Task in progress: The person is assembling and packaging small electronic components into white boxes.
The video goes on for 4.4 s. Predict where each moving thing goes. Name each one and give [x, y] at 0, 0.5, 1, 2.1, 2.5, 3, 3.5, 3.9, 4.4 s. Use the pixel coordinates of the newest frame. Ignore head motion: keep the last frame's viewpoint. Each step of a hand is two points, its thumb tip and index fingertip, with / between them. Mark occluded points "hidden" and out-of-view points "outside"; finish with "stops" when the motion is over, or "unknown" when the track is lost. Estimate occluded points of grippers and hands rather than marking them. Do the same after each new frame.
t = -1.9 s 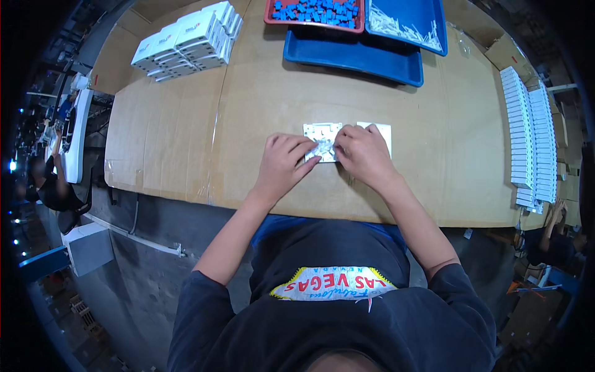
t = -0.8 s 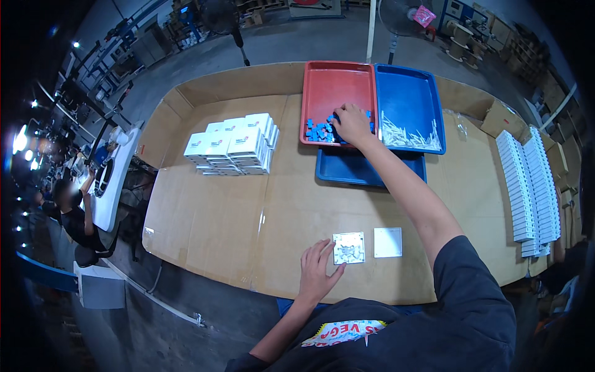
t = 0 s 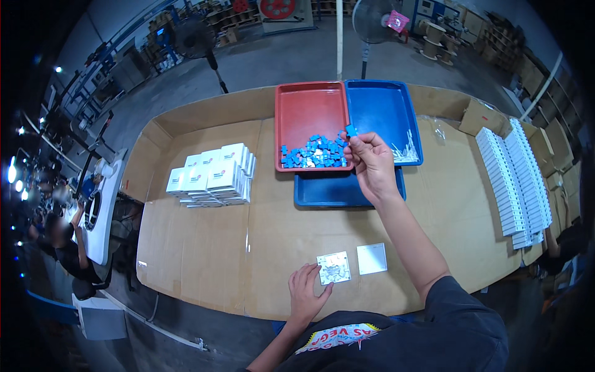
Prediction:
white plastic box base: [334, 268] [334, 268] [331, 269] [330, 268] [327, 263] [325, 266] [311, 279] [318, 280] [337, 284]
white square box lid: [372, 259] [372, 259] [372, 259] [372, 259] [366, 260] [381, 271] [372, 272] [372, 274] [356, 265]
small blue connector: [351, 131] [344, 198] [326, 258] [325, 259] [325, 249] [322, 252] [326, 280] [334, 285] [352, 292]
left hand: [330, 285]/[319, 268] [329, 284]/[318, 268] [332, 285]/[317, 266] [332, 286]/[319, 264] [326, 281]/[306, 262] [330, 283]/[310, 261] [294, 274]/[303, 259] [295, 271]/[321, 260] [312, 271]/[344, 266]
right hand: [351, 141]/[357, 138] [342, 208]/[341, 189] [329, 264]/[325, 252] [328, 271]/[325, 261] [360, 265]/[353, 247] [382, 267]/[382, 265] [369, 282]/[371, 259] [371, 294]/[368, 270] [365, 263]/[349, 247]

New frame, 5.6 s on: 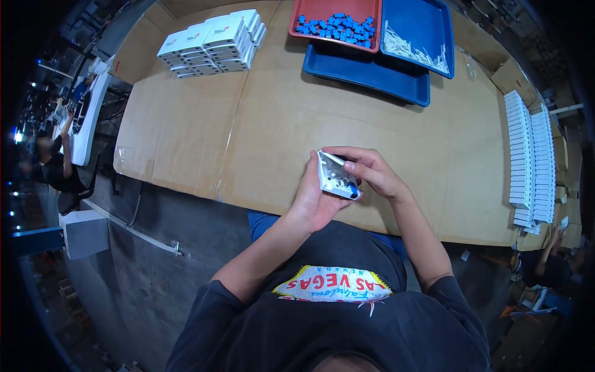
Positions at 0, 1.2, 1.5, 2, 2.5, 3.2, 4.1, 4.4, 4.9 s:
white plastic box base: [336, 179] [325, 174] [337, 159] [331, 151] [350, 168] [333, 156] [478, 220] [488, 235] [508, 247]
white square box lid: [339, 163] [329, 172] [339, 163] [332, 155] [350, 175] [331, 152] [475, 211] [485, 224] hidden
left hand: [313, 154]/[345, 154] [312, 147]/[339, 146] [332, 162]/[332, 149] [316, 155]/[321, 141] [337, 180]/[334, 157] [330, 173]/[313, 153] unknown
right hand: [344, 164]/[326, 157] [330, 179]/[323, 145] [356, 157]/[355, 138] [342, 174]/[347, 152] [351, 187]/[354, 163] [333, 195]/[358, 145] [485, 211]/[487, 210] [493, 225]/[501, 232] [514, 241]/[515, 255]

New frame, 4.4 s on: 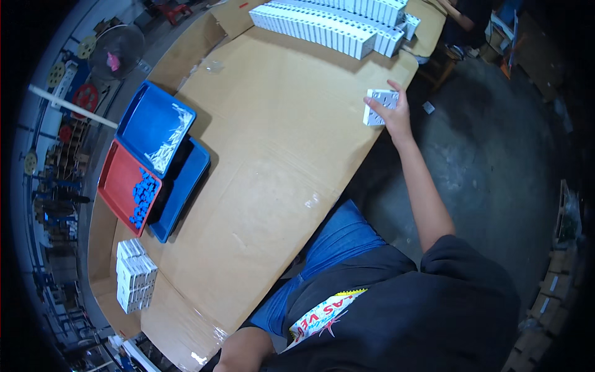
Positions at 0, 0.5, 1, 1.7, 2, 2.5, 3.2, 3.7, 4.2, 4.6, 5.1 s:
white plastic box base: [380, 107] [418, 71] [416, 42] [409, 42] [410, 46] [407, 48] hidden hidden hidden hidden hidden
white plastic box with logo lid: [125, 248] [125, 248] [125, 248] [125, 248] [125, 248] [125, 248] [125, 248] [125, 248] [127, 243] [108, 258] [167, 243]
right hand: [367, 100]/[387, 84] [412, 62]/[433, 62] [408, 40]/[428, 34] [404, 40]/[407, 35] [413, 48]/[414, 40] [404, 49]/[406, 45] [260, 108]/[251, 100] [117, 242]/[114, 237] [127, 262]/[128, 248] [111, 258]/[107, 252] [161, 245]/[157, 231]

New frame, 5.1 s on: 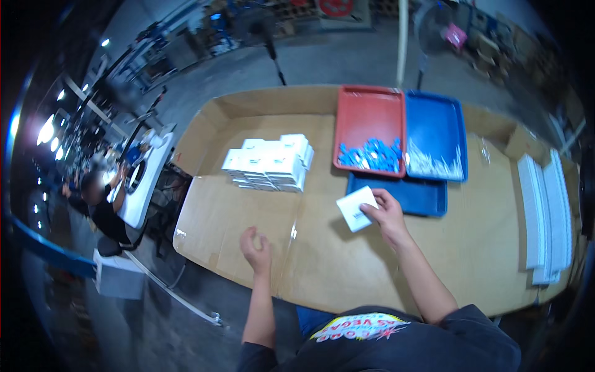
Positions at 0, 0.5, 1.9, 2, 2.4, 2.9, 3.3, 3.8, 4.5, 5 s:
white plastic box with logo lid: [359, 208] [403, 268] [394, 256] [393, 255] [392, 255] [387, 250] [384, 246] stops
left hand: [261, 238]/[253, 233] [398, 248]/[411, 260] [388, 247]/[398, 250] [388, 247]/[398, 250] [387, 247]/[396, 250] [382, 240]/[391, 241] [385, 239]/[377, 224] [386, 244]/[381, 224] [384, 249]/[382, 230] [396, 257]/[379, 224]
right hand: [358, 206]/[363, 192] [410, 266]/[413, 251] [392, 269]/[395, 240] [395, 268]/[396, 239] [398, 267]/[395, 240] [395, 262]/[392, 236] [388, 256]/[388, 237] [389, 260]/[388, 241] [391, 261]/[390, 243] [393, 248]/[385, 241]

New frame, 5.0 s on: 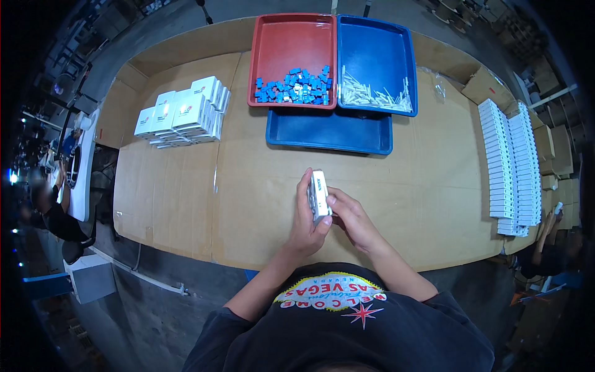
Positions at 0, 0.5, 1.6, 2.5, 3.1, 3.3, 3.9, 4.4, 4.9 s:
white plastic box with logo lid: [319, 195] [314, 201] [307, 212] [327, 214] [321, 214] [322, 207] [311, 195] stops
left hand: [330, 212]/[307, 172] [328, 219]/[308, 176] [301, 226]/[302, 184] [300, 194]/[332, 191] [302, 196]/[328, 192] [301, 194]/[327, 190] [302, 189]/[313, 180] [309, 192]/[316, 186] [307, 194]/[318, 192]
right hand: [328, 199]/[319, 190] [315, 209]/[315, 186] [314, 215]/[311, 193] [321, 239]/[321, 192] [315, 240]/[320, 194] [318, 233]/[318, 188] [324, 217]/[318, 188] stops

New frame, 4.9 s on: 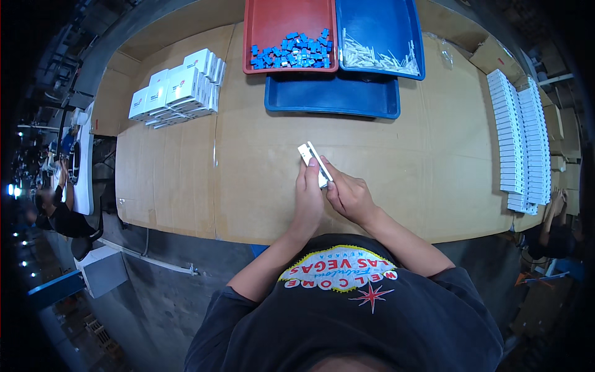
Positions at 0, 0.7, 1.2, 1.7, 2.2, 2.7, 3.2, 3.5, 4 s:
white plastic box with logo lid: [314, 165] [326, 162] [317, 158] [314, 160] [331, 179] [329, 174] [321, 176] [320, 179] [316, 168]
left hand: [309, 161]/[322, 159] [328, 174]/[308, 135] [304, 161]/[312, 137] [303, 162]/[306, 135] [329, 207]/[327, 152] [336, 192]/[318, 144] [333, 191]/[316, 149] [322, 194]/[314, 153] [319, 194]/[301, 140]
right hand: [331, 182]/[324, 159] [329, 173]/[328, 149] [321, 184]/[327, 156] [325, 181]/[327, 154] [347, 160]/[324, 160] [344, 160]/[324, 159] [326, 179]/[320, 158] [327, 182]/[315, 163] [328, 174]/[319, 155]

